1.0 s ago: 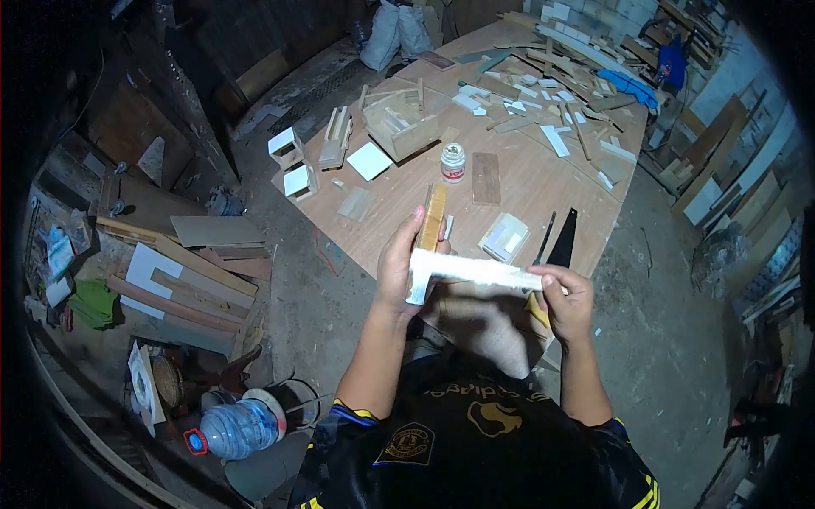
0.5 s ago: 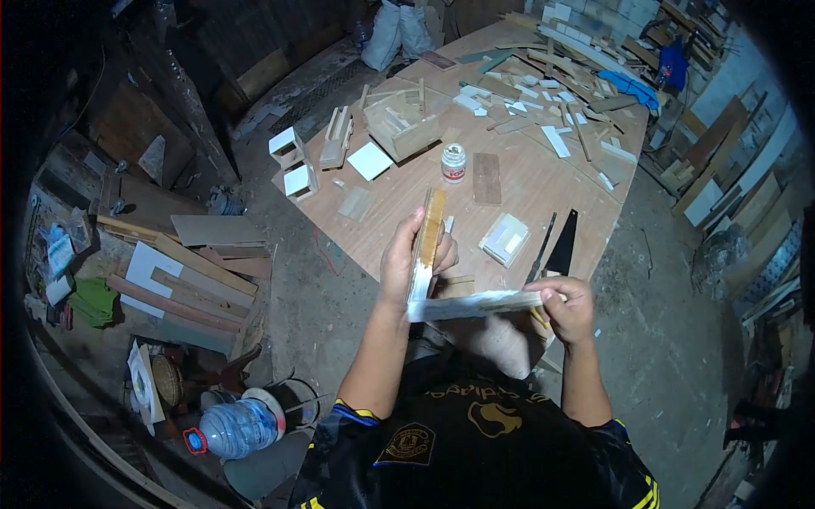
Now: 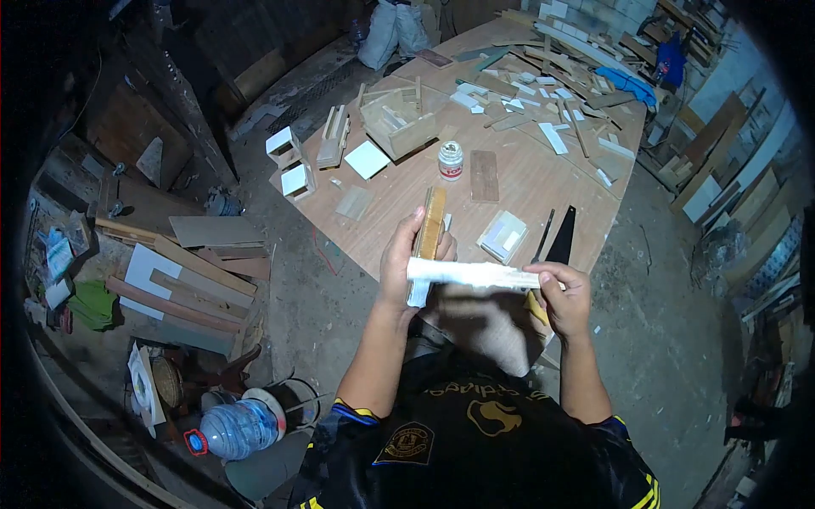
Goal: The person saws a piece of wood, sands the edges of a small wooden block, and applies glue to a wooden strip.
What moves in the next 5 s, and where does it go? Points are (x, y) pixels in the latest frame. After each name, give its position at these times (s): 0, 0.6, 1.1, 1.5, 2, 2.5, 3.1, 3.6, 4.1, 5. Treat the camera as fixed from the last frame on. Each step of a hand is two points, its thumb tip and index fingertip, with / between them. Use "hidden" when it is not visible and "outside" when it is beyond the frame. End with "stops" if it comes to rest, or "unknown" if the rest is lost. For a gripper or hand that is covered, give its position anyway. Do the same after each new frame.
narrow wooden block: (427, 244) (428, 249) (433, 256) (435, 256) (427, 255) (430, 246) (433, 251) stops
flat glue-coated spreading stick: (476, 274) (475, 282) (487, 257) (491, 251) (487, 256) (486, 273) (487, 255) (485, 293) (495, 250) (485, 304)
left hand: (415, 208)/(433, 236) (419, 210)/(437, 239) (424, 213)/(437, 243) (420, 215)/(435, 245) (417, 214)/(434, 235) (422, 209)/(434, 242) (421, 211)/(436, 243) (428, 213)/(441, 249) (430, 222)/(440, 255) (432, 216)/(440, 254)
right hand: (538, 274)/(523, 272) (536, 276)/(521, 274) (549, 267)/(534, 263) (552, 261)/(537, 257) (549, 263)/(535, 259) (548, 293)/(539, 281) (546, 283)/(540, 268) (543, 292)/(534, 283) (551, 274)/(541, 266) (543, 292)/(531, 287)

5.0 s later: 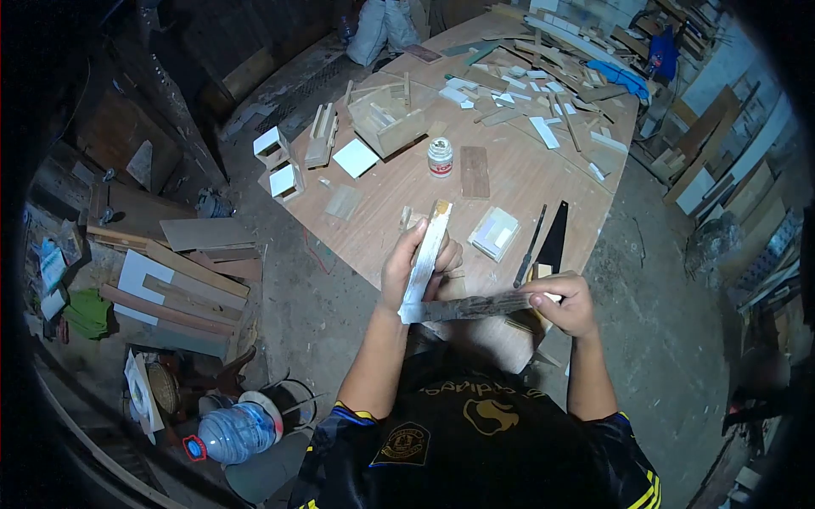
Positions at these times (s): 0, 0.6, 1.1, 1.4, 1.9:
narrow wooden block: (425, 258) (428, 262) (422, 258) (420, 255) (410, 246)
flat glue-coated spreading stick: (476, 307) (495, 234) (469, 313) (481, 278) (471, 261)
left hand: (419, 220)/(428, 258) (423, 223)/(431, 255) (417, 219)/(423, 255) (413, 216)/(423, 253) (401, 211)/(413, 232)
right hand: (535, 295)/(523, 289) (549, 264)/(538, 256) (526, 294)/(518, 288) (542, 270)/(529, 270) (522, 286)/(519, 264)

